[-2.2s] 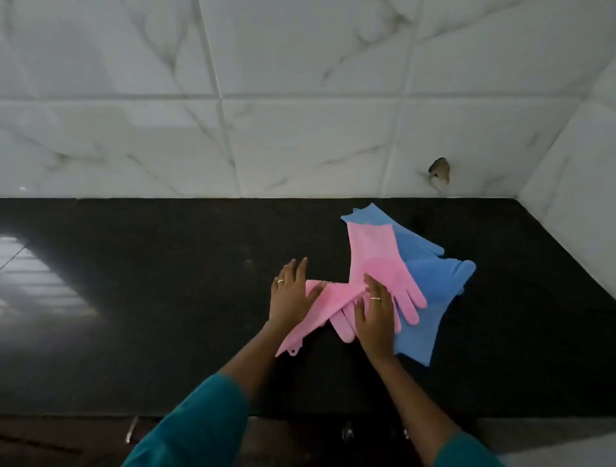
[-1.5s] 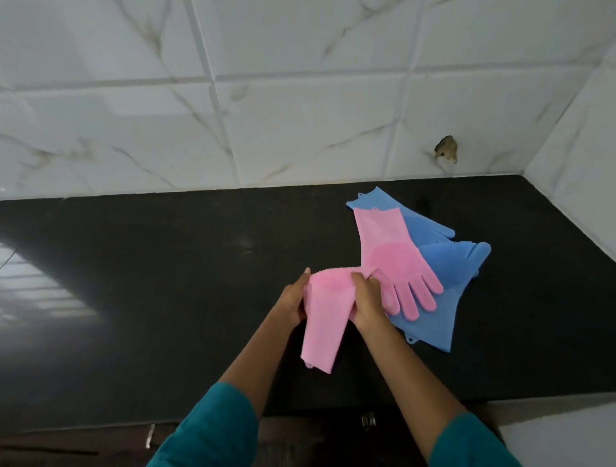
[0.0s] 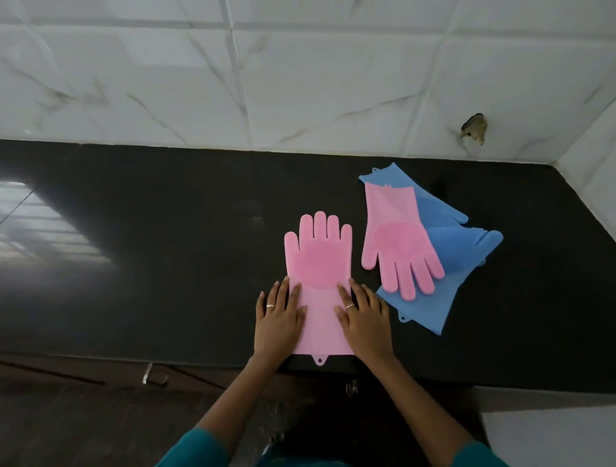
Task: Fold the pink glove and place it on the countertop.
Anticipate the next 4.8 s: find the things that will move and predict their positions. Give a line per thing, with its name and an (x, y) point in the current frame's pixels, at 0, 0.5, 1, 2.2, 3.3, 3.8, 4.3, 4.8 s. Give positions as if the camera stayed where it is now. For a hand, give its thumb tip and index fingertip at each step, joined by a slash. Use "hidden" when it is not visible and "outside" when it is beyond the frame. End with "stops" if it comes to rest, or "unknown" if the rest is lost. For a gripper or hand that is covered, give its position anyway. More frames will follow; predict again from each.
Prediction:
pink silicone glove: (321, 287) (321, 290) (321, 290) (321, 290) (321, 290) (289, 293) (289, 292) hidden
pink silicone glove: (399, 238) (402, 238) (400, 233) (344, 249) (324, 286) (321, 278) (319, 279) (319, 286)
left hand: (301, 303)/(294, 279) (375, 259)/(368, 244) (372, 235)/(381, 232) (314, 241)/(324, 227) (305, 244)/(308, 236) (303, 239)/(304, 231) (302, 239)/(292, 233) (295, 286)/(296, 268)
right hand: (336, 305)/(340, 280) (431, 260)/(434, 245) (428, 237)/(416, 234) (366, 216)/(354, 212) (343, 241)/(351, 231) (344, 240)/(352, 231) (350, 240)/(356, 236) (344, 286)/(352, 271)

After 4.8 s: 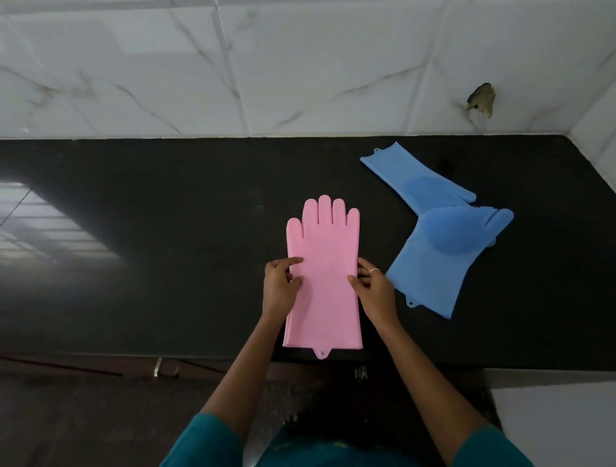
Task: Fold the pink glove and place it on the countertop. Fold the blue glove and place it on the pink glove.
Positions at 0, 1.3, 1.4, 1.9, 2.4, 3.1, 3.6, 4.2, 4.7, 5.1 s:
pink silicone glove: hidden hidden hidden hidden (324, 256) (323, 249) (307, 286) (261, 306) (249, 310) (278, 299)
pink silicone glove: (323, 274) (322, 279) (323, 279) (325, 276) (323, 224) (322, 219) (306, 254) (270, 267) stops
left hand: (299, 276)/(300, 257) (293, 317)/(289, 293) (288, 317)/(292, 303) (299, 317)/(309, 295) (300, 255)/(302, 275) (300, 248)/(292, 260) (284, 272)/(268, 274) (234, 286)/(222, 281) (308, 293)/(305, 275) (407, 268)/(399, 239)
right hand: (349, 274)/(357, 258) (343, 316)/(355, 281) (343, 317)/(361, 286) (348, 315)/(336, 286) (348, 253)/(350, 264) (354, 243)/(367, 238) (331, 262)/(338, 265) (286, 286)/(307, 280) (343, 297)/(336, 290) (470, 274)/(464, 268)

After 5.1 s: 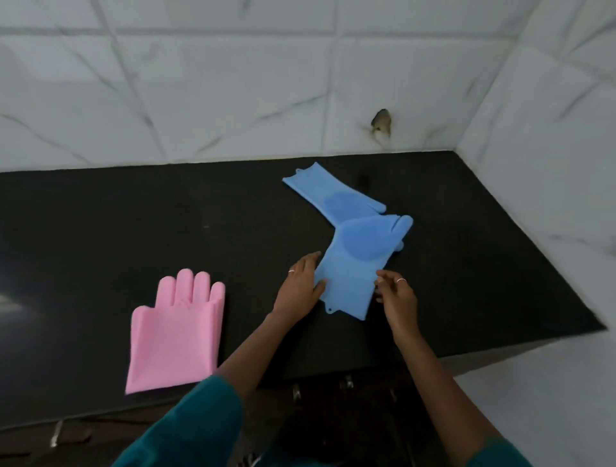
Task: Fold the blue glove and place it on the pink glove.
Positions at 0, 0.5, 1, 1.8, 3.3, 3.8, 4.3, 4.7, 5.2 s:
blue silicone glove: (358, 257) (358, 262) (292, 225) (299, 285) (299, 294) stops
blue silicone glove: (334, 198) (334, 198) (334, 198) (334, 198) (342, 204) (338, 170) (312, 209) (306, 260) (297, 283)
left hand: (325, 279)/(316, 252) (360, 237)/(359, 238) (275, 216)/(276, 204) (278, 319)/(276, 292) (345, 212)/(352, 204) (327, 109)/(343, 122) (282, 170)/(299, 173) (269, 211)/(283, 201) (270, 245)/(272, 237)
right hand: (379, 278)/(375, 273) (381, 239)/(380, 242) (313, 207)/(326, 183) (327, 292)/(321, 274) (391, 213)/(384, 209) (363, 170)/(378, 144) (329, 178)/(324, 175) (324, 210)/(321, 199) (314, 241)/(309, 229)

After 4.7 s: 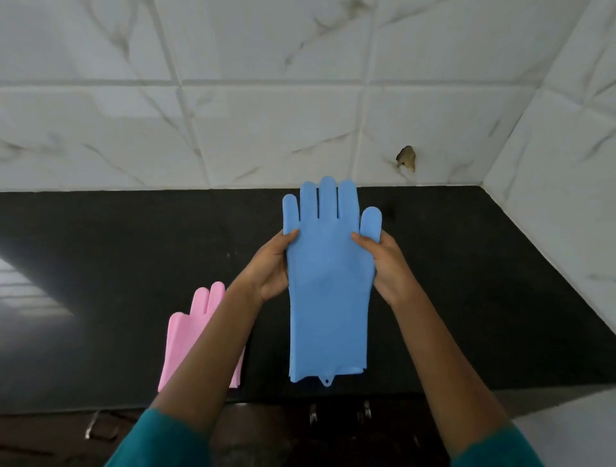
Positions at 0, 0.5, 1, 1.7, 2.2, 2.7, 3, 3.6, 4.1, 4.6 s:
blue silicone glove: (320, 314) (320, 314) hidden hidden hidden hidden hidden hidden (320, 286) (319, 282)
blue silicone glove: (329, 279) (319, 305) (323, 311) (321, 307) (321, 306) (320, 306) (322, 306) (322, 304) (315, 257) (315, 256)
left hand: (299, 231)/(311, 224) (296, 265)/(298, 258) (298, 274)/(298, 267) (297, 307)/(292, 293) (295, 329)/(291, 312) (302, 344)/(296, 308) (299, 335)/(306, 324) (304, 336)/(311, 327) (295, 273)/(295, 282) (296, 266)/(292, 286)
right hand: (349, 233)/(346, 223) (338, 263)/(333, 252) (341, 268)/(347, 260) (338, 297)/(347, 282) (346, 323)/(353, 313) (344, 338)/(339, 313) (360, 335)/(345, 320) (356, 333)/(345, 322) (344, 276)/(348, 288) (346, 270)/(350, 283)

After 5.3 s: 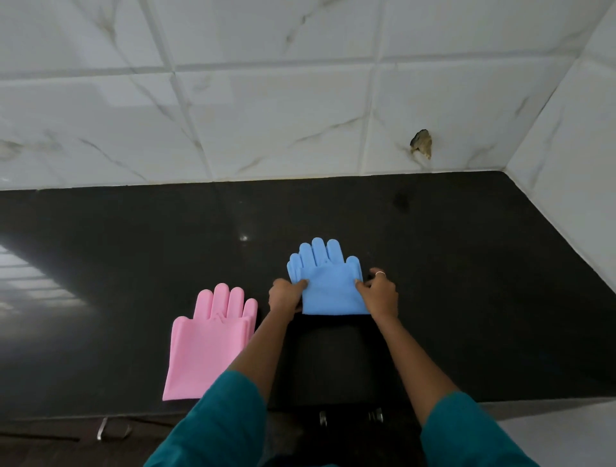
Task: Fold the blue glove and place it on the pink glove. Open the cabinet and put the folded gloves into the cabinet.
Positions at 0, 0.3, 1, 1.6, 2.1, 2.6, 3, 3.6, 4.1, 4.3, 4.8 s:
pink silicone glove: (207, 351) (207, 351) (207, 351) (207, 351) (207, 398) (243, 396) (351, 373) hidden hidden hidden (335, 377)
blue silicone glove: (332, 289) (336, 315) (341, 348) (203, 348) (215, 352) (249, 349) (342, 333) (336, 339) (344, 333) stops
blue silicone glove: (322, 261) (328, 282) (333, 306) (205, 302) (220, 305) (251, 303) (333, 288) (335, 294) (334, 286) stops
brown wooden cabinet door: hidden hidden hidden hidden (239, 422) (239, 422) (239, 422) (239, 422) (239, 422) (239, 422) outside
left hand: (307, 279)/(296, 286) (315, 303)/(323, 301) (323, 325)/(325, 324) (172, 328)/(176, 324) (181, 331)/(174, 324) (223, 328)/(220, 319) (314, 314)/(298, 306) (314, 408)/(309, 392) (331, 451)/(311, 415) (336, 452)/(318, 414) outside
right hand: (356, 280)/(372, 269) (363, 303)/(360, 303) (364, 333)/(361, 324) (223, 324)/(240, 310) (228, 336)/(256, 324) (258, 326)/(276, 315) (355, 310)/(370, 296) (348, 355)/(347, 322) (382, 401)/(373, 377) (384, 445)/(372, 422) outside

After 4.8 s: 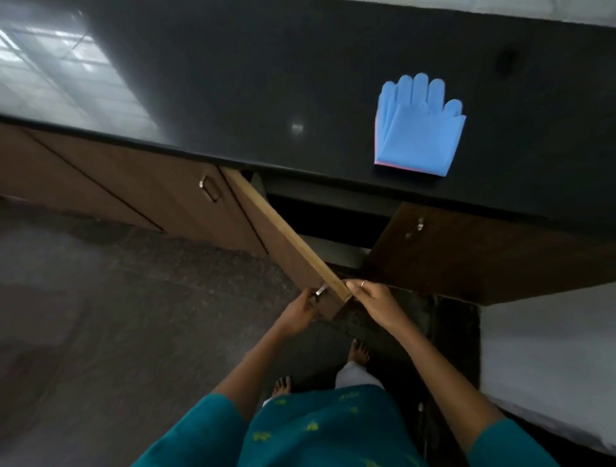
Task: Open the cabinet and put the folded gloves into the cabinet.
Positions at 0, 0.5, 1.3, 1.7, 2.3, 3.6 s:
pink silicone glove: (395, 167) (395, 167) (395, 167) (395, 167) hidden (320, 308)
blue silicone glove: (418, 138) (418, 138) (418, 138) (418, 138) (417, 139) (322, 275)
blue silicone glove: (420, 99) (420, 99) (420, 99) (420, 99) (420, 99) (326, 238)
brown wooden cabinet door: (281, 246) (230, 253) (216, 256) stops
left hand: (317, 310)/(319, 287) (190, 343)/(193, 318) (252, 330)/(262, 322) (383, 205)/(388, 200) (403, 137)/(387, 132) (306, 267)/(301, 250)
right hand: (347, 284)/(340, 278) (182, 349)/(195, 335) (286, 320)/(279, 321) (420, 215)/(409, 209) (436, 143)/(452, 135) (332, 280)/(341, 266)

